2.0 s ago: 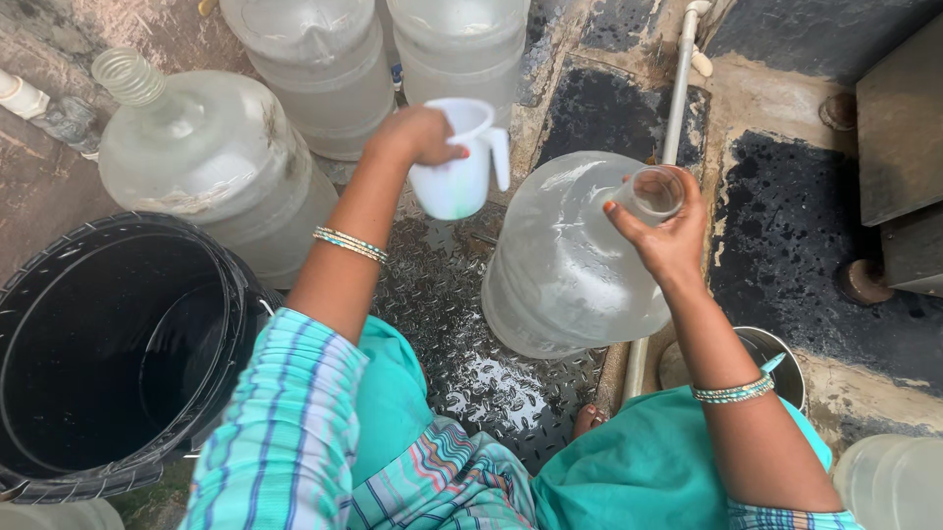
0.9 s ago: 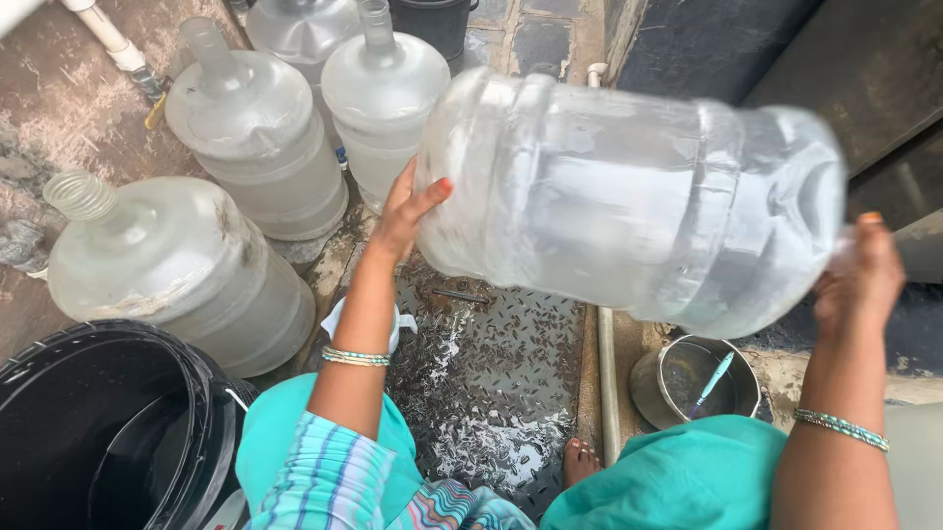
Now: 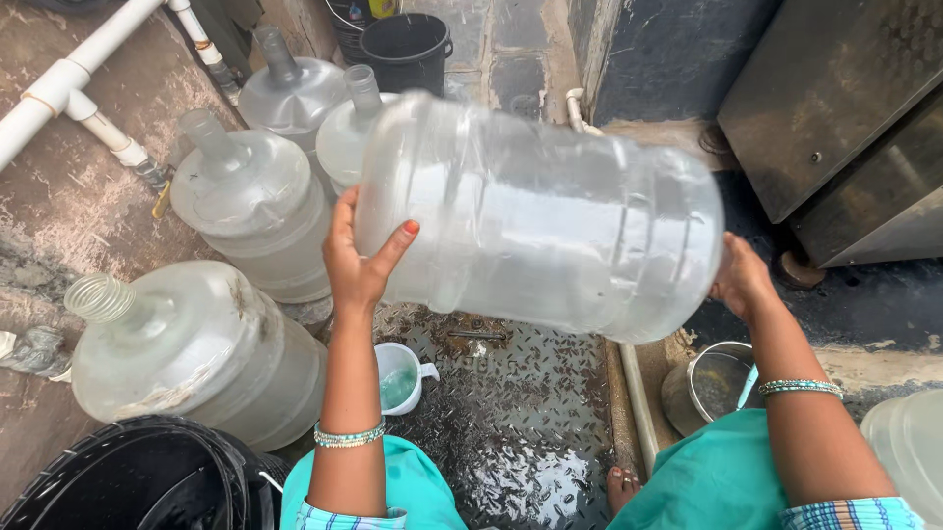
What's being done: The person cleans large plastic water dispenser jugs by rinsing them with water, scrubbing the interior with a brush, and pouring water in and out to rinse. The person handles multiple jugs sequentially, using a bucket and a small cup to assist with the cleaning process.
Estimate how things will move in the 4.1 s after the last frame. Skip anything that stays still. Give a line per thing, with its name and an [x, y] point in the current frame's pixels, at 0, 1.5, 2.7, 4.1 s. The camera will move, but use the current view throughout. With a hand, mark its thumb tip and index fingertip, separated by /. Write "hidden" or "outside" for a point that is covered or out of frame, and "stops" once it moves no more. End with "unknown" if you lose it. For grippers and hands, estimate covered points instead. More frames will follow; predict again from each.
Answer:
large clear plastic water jug: [538, 218] [555, 175] [530, 308] [581, 204]
left hand: [414, 230]/[372, 192] [364, 265]/[339, 198] [424, 264]/[391, 279] [435, 249]/[404, 202]
right hand: [731, 237]/[706, 244] [777, 207]/[750, 189] [702, 270]/[692, 293] [833, 214]/[804, 210]

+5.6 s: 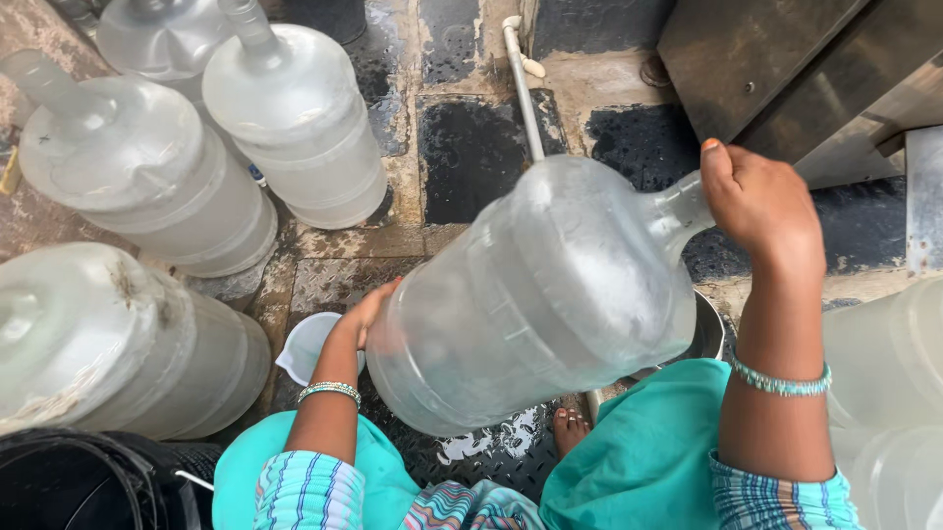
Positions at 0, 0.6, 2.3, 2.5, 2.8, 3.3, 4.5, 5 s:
large clear plastic water jug: [533, 291] [502, 119] [456, 128] [551, 166] [583, 136] [624, 154] [874, 182] [843, 149]
left hand: [397, 281]/[414, 299] [269, 205]/[233, 125] unknown
right hand: [712, 143]/[719, 169] [753, 160]/[726, 142] [596, 199]/[570, 187] [526, 290]/[502, 277] [518, 279]/[494, 266] [533, 283]/[511, 270] [691, 322]/[676, 298] [724, 335]/[705, 316]

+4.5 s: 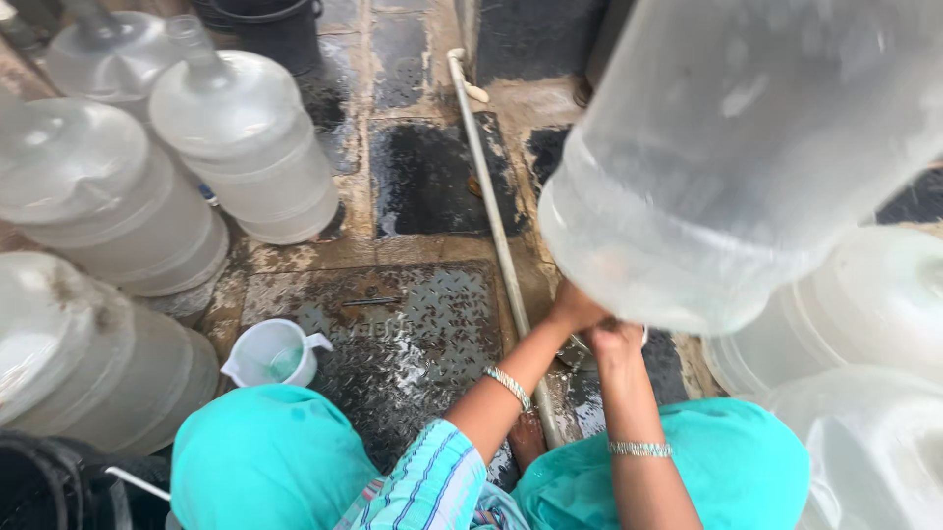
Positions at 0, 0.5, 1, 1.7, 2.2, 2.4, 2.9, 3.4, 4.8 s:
large clear plastic water jug: [729, 147] [713, 128] [723, 105] [725, 93] [775, 124] [782, 122] [735, 116] [625, 78] [355, 63]
left hand: [620, 301]/[613, 280] [667, 246]/[663, 225] [667, 247]/[651, 225] [669, 245]/[658, 231] [672, 245]/[649, 225] [674, 248]/[653, 227] [665, 244]/[652, 220] [595, 196]/[577, 174] [361, 219]/[387, 207]
right hand: [616, 273]/[604, 255] [646, 287]/[632, 273] [646, 237]/[632, 223] [651, 243]/[639, 229] [643, 241]/[633, 230] [646, 238]/[634, 229] [654, 245]/[638, 234] [594, 198]/[566, 193] [373, 203]/[391, 184]

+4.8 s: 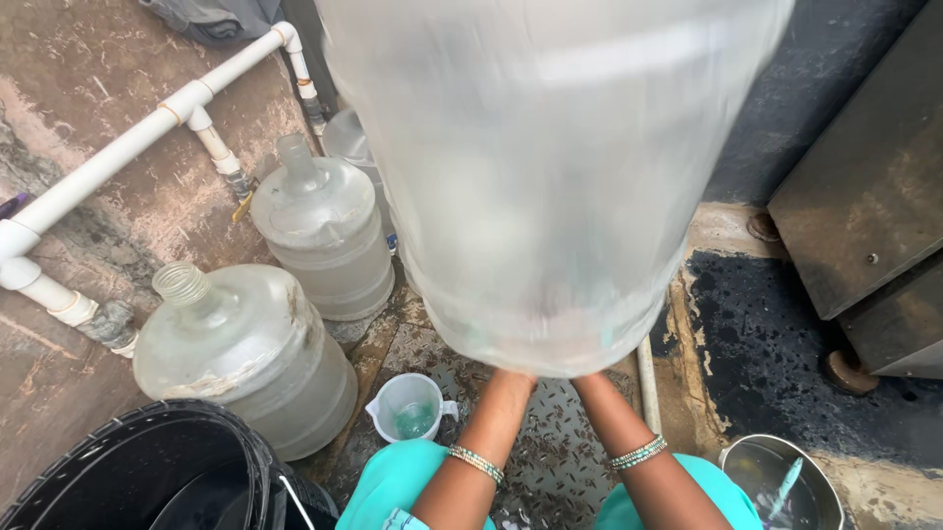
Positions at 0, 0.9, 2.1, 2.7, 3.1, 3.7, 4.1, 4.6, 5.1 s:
large clear plastic water jug: [545, 169] [470, 159] [441, 169] [579, 184] [509, 179] [578, 185] [508, 170] [688, 169] [565, 129]
left hand: [508, 304]/[534, 299] [387, 255]/[422, 240] [394, 220]/[425, 193] [413, 233]/[440, 207] [408, 236]/[423, 213] [410, 237]/[439, 214] [400, 244]/[430, 213] [521, 282]/[554, 275] [527, 299]/[562, 297]
right hand: [530, 298]/[548, 281] [544, 309]/[573, 268] [556, 308]/[585, 274] [553, 310]/[582, 275] [548, 309]/[581, 276] [544, 314]/[568, 280] [540, 307]/[553, 283] [557, 286]/[582, 264] [542, 286]/[572, 267]

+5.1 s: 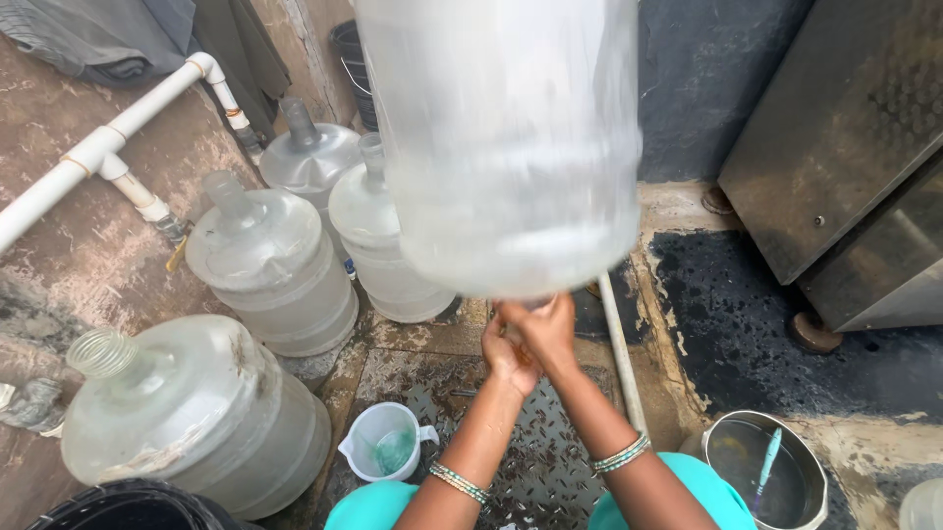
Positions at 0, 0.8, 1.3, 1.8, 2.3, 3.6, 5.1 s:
large clear plastic water jug: [508, 125] [593, 141] [511, 134] [538, 131] [364, 178] [668, 154] [480, 182]
left hand: [494, 303]/[529, 296] [490, 301]/[533, 303] [487, 301]/[508, 295] [410, 279]/[447, 268] [328, 259]/[367, 226] [412, 266]/[424, 215] [361, 269]/[400, 228]
right hand: [504, 291]/[533, 266] [512, 284]/[539, 258] [489, 290]/[525, 261] [530, 296]/[548, 270] [517, 318]/[536, 284] [536, 305]/[552, 278] [526, 318]/[555, 272]

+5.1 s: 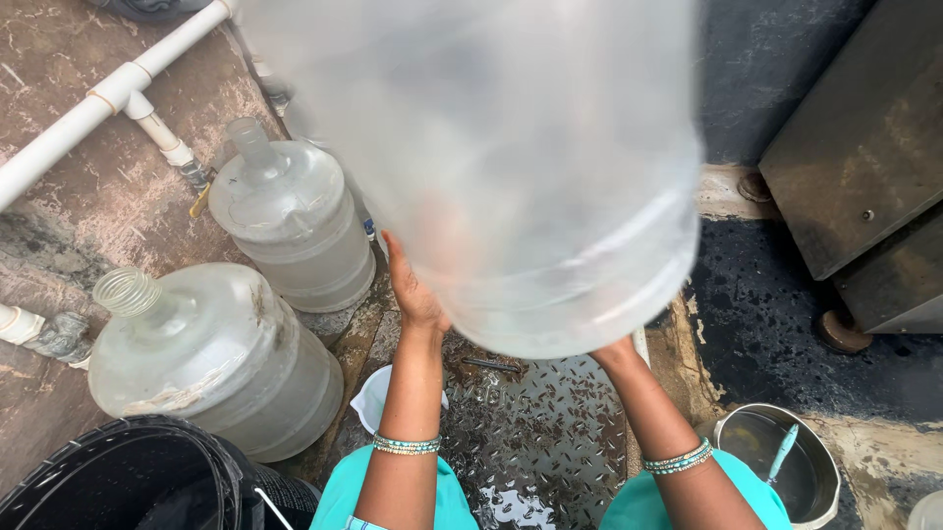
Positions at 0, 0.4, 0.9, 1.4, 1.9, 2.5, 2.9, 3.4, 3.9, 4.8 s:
large clear plastic water jug: [508, 155] [457, 139] [700, 139] [389, 154] [729, 192] [370, 159] [714, 161] [398, 147] [696, 157] [562, 148]
left hand: [381, 237]/[422, 197] [391, 227]/[422, 198] [415, 224]/[444, 204] [347, 238]/[379, 205] [414, 228]/[441, 188] [351, 234]/[395, 201] [420, 231]/[474, 195] [368, 241]/[401, 208] [467, 247]/[483, 199] [426, 239]/[448, 195]
right hand: [543, 300]/[576, 255] [544, 290]/[585, 247] [571, 274]/[596, 241] [532, 310]/[561, 253] [555, 291]/[585, 251] [518, 314]/[553, 266] [569, 283]/[606, 245] [537, 306]/[565, 258] [558, 283]/[577, 255] [555, 289]/[570, 268]

